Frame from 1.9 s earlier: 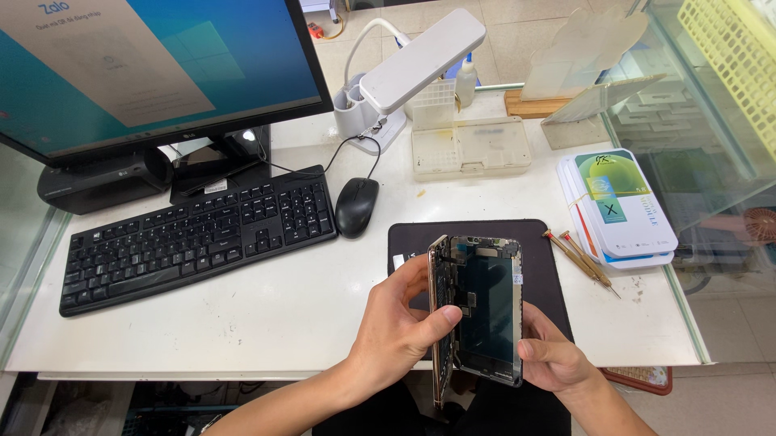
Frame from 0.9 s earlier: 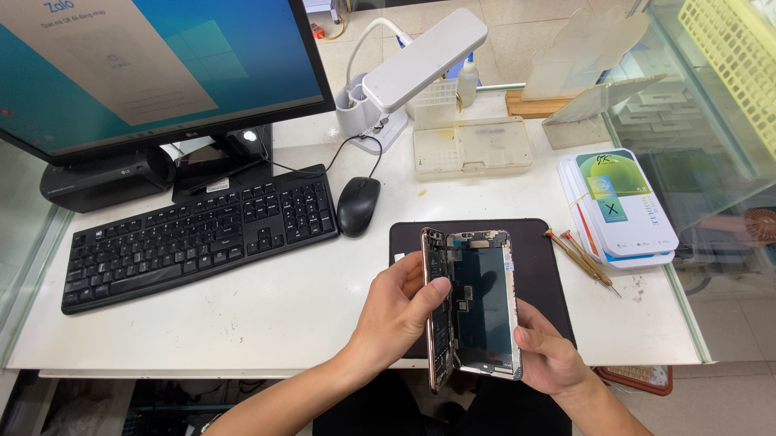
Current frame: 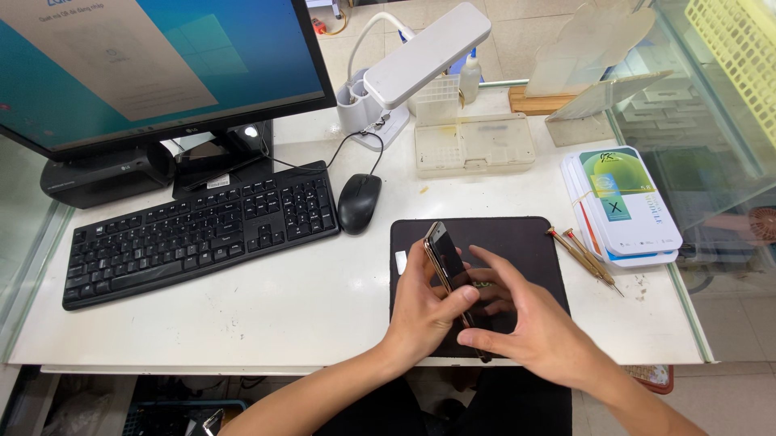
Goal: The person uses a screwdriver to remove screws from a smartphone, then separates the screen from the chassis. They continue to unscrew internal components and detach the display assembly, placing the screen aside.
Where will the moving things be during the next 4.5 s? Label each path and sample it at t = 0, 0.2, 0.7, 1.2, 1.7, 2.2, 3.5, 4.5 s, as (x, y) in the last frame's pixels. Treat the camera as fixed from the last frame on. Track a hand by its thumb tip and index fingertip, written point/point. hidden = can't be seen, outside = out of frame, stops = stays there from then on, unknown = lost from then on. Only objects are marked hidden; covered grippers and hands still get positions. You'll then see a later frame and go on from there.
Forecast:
opened smartphone with attached display: (455, 279) (483, 278) (484, 292) (474, 280) (472, 278) (474, 277) (469, 275) (474, 266)
small black and silver pry card: (403, 262) (409, 244) (419, 215) (412, 195) stops
left hand: (477, 289)/(449, 244) (474, 315)/(442, 240) (421, 230)/(417, 201) (443, 324)/(450, 249) (438, 312)/(443, 248) (442, 311)/(451, 239) (430, 314)/(434, 219) (439, 314)/(459, 247)
right hand: (458, 338)/(465, 243) (496, 330)/(502, 231) (503, 336)/(484, 255) (494, 318)/(461, 247) (491, 318)/(462, 249) (491, 319)/(465, 251) (497, 260)/(485, 245) (495, 243)/(482, 240)

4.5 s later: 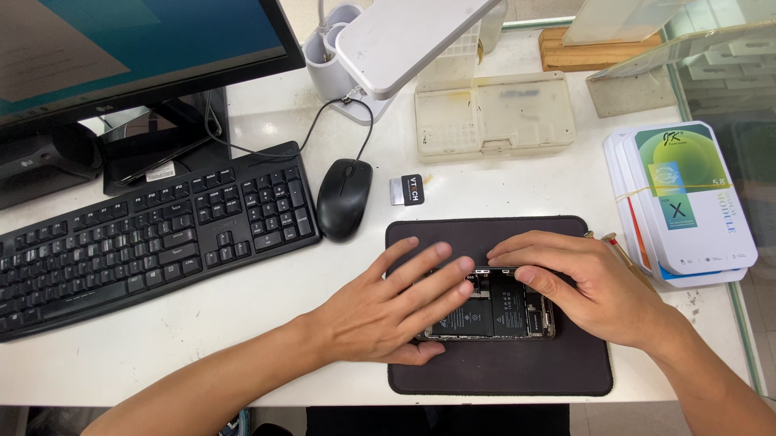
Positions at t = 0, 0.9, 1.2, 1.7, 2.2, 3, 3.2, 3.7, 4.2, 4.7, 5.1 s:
gold screwdriver with red collar: (618, 249) (618, 249) (618, 249) (620, 245) (671, 225) (531, 283) (530, 282) (516, 293) (504, 289) (506, 293) (541, 304)
gold screwdriver with red collar: (590, 237) (595, 247) (621, 267) (597, 283) stops
right hand: (517, 275)/(498, 263) (598, 267)/(607, 248) (621, 277)/(633, 267) (621, 264)/(629, 253) (661, 241)/(683, 233) (516, 292)/(548, 252) (515, 292)/(546, 252) (494, 301)/(516, 270) (496, 297)/(498, 275) (495, 302)/(502, 272) (520, 311)/(559, 270)

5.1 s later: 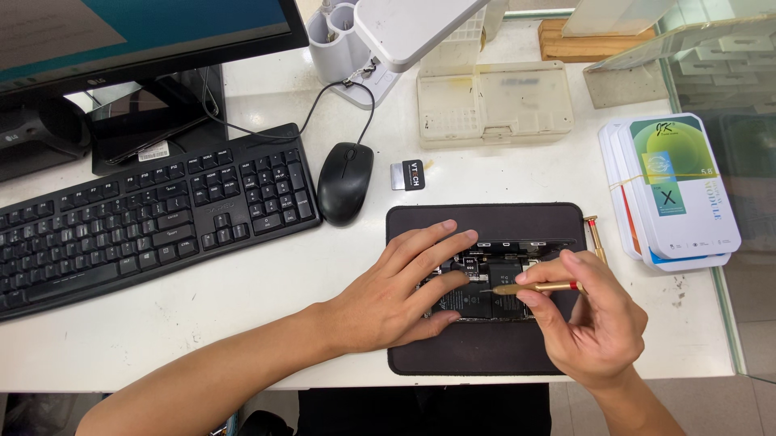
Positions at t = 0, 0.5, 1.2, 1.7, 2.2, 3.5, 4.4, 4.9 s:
gold screwdriver with red collar: (533, 287) (502, 290) (512, 284) (510, 275) (497, 281) (510, 285) (513, 288) (503, 278)
left hand: (455, 322)/(464, 282) (452, 310)/(447, 294) (450, 303)/(446, 290) (450, 304)/(439, 295) stops
right hand: (521, 289)/(563, 248) (492, 296)/(529, 250) (501, 286)/(538, 247) (495, 276)/(515, 244) (477, 282)/(498, 258) (501, 285)/(527, 251) (508, 289)/(547, 245) (489, 276)/(509, 243)

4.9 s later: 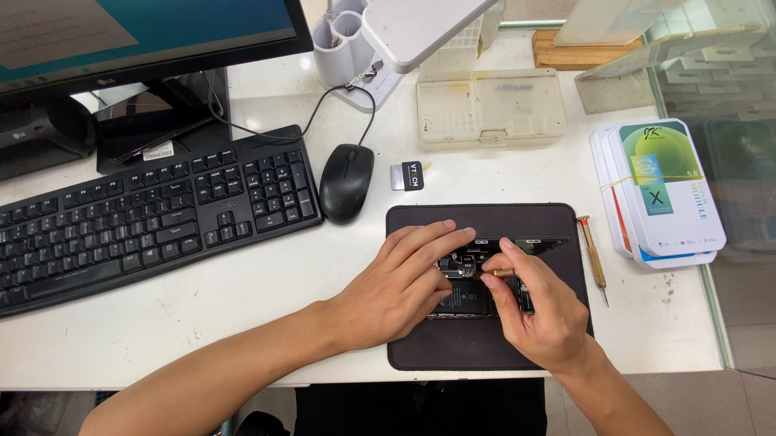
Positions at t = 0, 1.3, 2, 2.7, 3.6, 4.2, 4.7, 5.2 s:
gold screwdriver with red collar: (500, 272) (478, 273) (480, 274) (517, 276) (497, 286) (488, 294) (478, 82) (512, 89)
right hand: (487, 273)/(505, 239) (468, 279)/(478, 250) (490, 283)/(481, 250) (521, 279)/(557, 230) (490, 286)/(490, 272) (490, 305)/(492, 287) (472, 92)/(478, 85) (489, 96)/(491, 84)

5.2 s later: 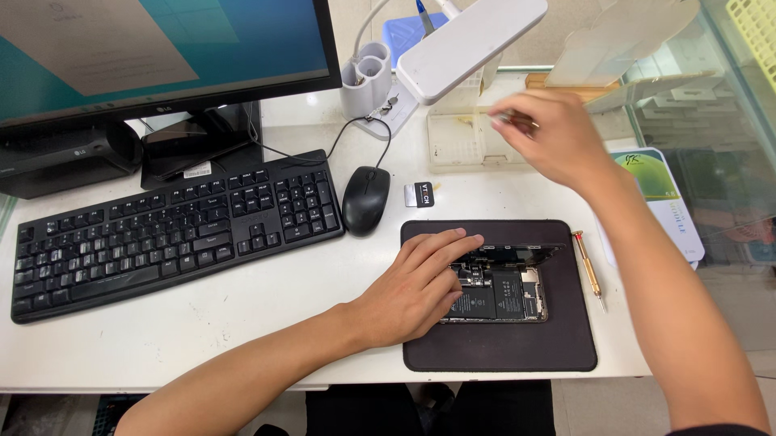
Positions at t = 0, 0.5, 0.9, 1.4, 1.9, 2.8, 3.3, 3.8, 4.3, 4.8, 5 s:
gold screwdriver with red collar: (514, 120) (568, 264) (567, 265) (564, 270) (561, 270) (583, 266) (547, 270) (503, 265) (498, 264) (495, 266) (486, 267)
left hand: (457, 299)/(449, 291) (458, 276)/(456, 271) (465, 112)/(467, 111) (463, 115)/(460, 117) (463, 112)/(468, 108) (460, 332)/(486, 254) (457, 331)/(484, 252) (454, 330)/(479, 242) stops
right hand: (495, 125)/(496, 116) (540, 265)/(532, 251) (546, 264)/(535, 249) (547, 270)/(533, 254) (549, 269)/(532, 254) (551, 257)/(546, 237) (565, 255)/(543, 255) (489, 275)/(509, 234) (486, 273)/(503, 238) (468, 287)/(478, 250) (474, 277)/(476, 250)

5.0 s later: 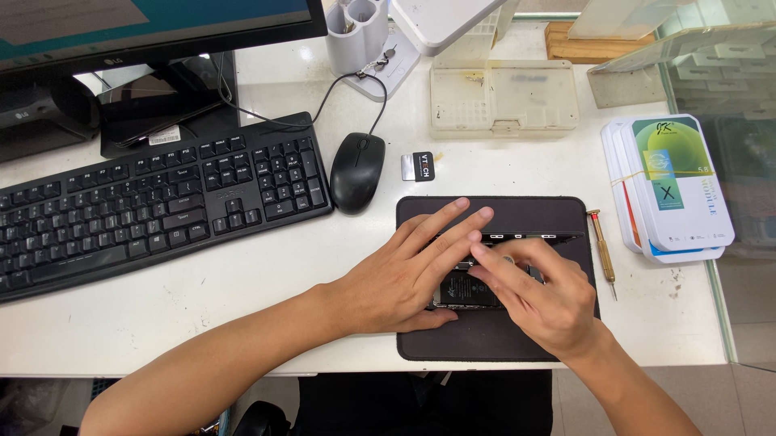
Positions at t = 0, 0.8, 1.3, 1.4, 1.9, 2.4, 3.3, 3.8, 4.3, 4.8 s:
gold screwdriver with red collar: (490, 259) (486, 261) (495, 270) (517, 272) (522, 273) (494, 263) (468, 266) (468, 265) (475, 268) (477, 266)
left hand: (450, 324)/(481, 230) (449, 327)/(483, 236) (465, 323)/(479, 255) (467, 315)/(473, 264) (466, 291)/(455, 277) (457, 274)/(454, 254) (454, 274)/(457, 255) (455, 275)/(459, 249) (454, 274)/(457, 252) (456, 277)/(456, 257)
right hand: (475, 268)/(479, 241) (486, 263)/(494, 234) (491, 272)/(503, 247) (512, 273)/(550, 244) (520, 275)/(566, 234) (484, 263)/(500, 231) (473, 273)/(467, 250) (470, 269)/(473, 243) (482, 274)/(476, 247) (464, 278)/(472, 241)

